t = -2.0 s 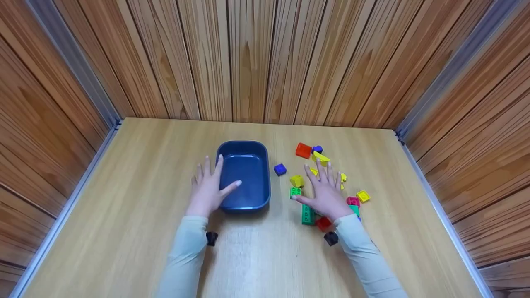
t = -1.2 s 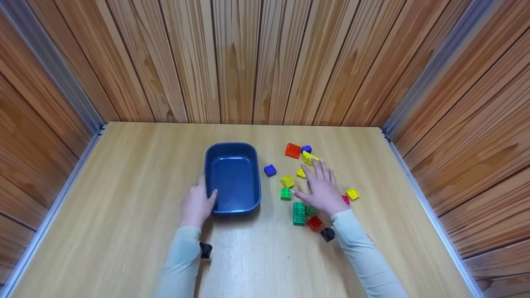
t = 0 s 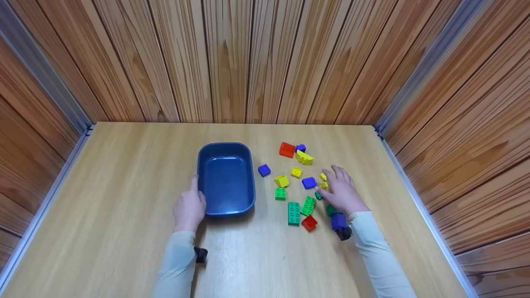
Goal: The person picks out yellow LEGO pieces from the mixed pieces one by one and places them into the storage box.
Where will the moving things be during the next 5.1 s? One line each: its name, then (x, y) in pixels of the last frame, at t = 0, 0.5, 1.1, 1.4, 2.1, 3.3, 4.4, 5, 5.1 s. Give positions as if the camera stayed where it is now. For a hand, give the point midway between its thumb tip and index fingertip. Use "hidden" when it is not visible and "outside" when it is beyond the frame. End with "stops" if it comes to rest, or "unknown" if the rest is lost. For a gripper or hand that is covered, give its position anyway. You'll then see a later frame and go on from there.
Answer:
square yellow LEGO brick: (347, 193) (347, 193) (347, 193) (347, 193) (346, 192) (345, 193) (332, 166) (274, 153) (267, 153)
right hand: (324, 180) (344, 178) (352, 184) (351, 190) (345, 192) (344, 195) (330, 170) (274, 157) (267, 157)

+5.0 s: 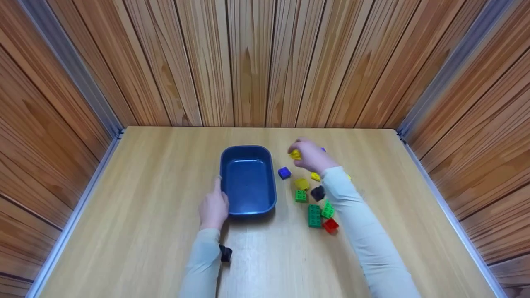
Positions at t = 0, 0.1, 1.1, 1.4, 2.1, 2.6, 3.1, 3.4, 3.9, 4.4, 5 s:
square yellow LEGO brick: (296, 155) (289, 155) (235, 186) (236, 192) (238, 197) stops
right hand: (294, 159) (288, 159) (237, 189) (239, 195) (240, 197) (247, 184) (271, 171) (293, 167) (325, 172) (343, 184) (343, 188)

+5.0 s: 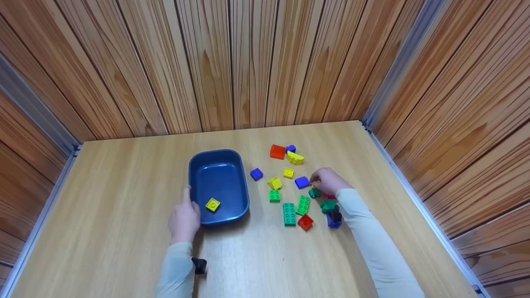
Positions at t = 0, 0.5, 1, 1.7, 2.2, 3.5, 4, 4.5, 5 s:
small yellow LEGO brick: (313, 185) (314, 184) (314, 184) (310, 176) (295, 168) (219, 167) (206, 180) (206, 188) (206, 195)
right hand: (314, 184) (314, 187) (315, 186) (309, 179) (294, 172) (219, 171) (207, 184) (208, 191) (209, 193)

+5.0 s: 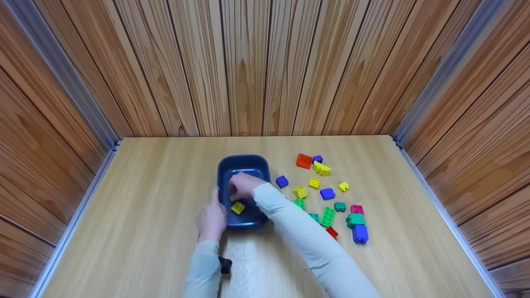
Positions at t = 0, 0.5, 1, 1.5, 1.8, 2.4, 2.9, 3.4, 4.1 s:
right hand: (235, 195) (240, 191) (251, 181) (273, 174) (288, 171) (321, 176) (342, 183) (347, 186) (344, 189)

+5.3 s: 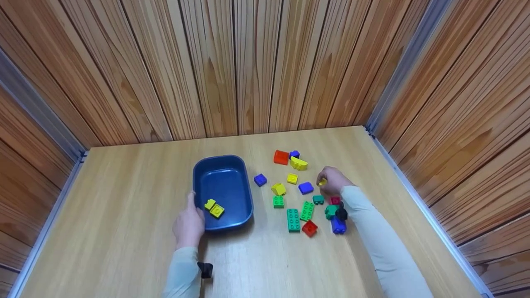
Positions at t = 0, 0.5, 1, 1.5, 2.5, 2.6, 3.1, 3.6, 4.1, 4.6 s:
small yellow LEGO brick: (322, 183) (322, 183) (323, 183) (322, 183) (310, 171) (307, 169) (287, 166) (262, 167) (235, 175) (224, 185)
right hand: (322, 187) (321, 188) (322, 188) (322, 188) (310, 175) (307, 173) (288, 172) (264, 172) (235, 180) (227, 190)

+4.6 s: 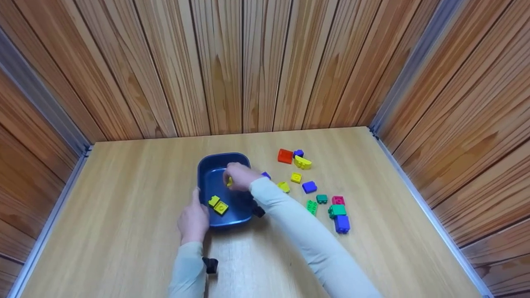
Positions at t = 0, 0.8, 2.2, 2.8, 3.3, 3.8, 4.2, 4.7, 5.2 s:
small yellow LEGO brick: (229, 182) (227, 195) stops
right hand: (231, 187) (229, 197) (232, 196) (238, 185) (248, 177) (260, 172) (270, 172) (287, 170) (301, 167)

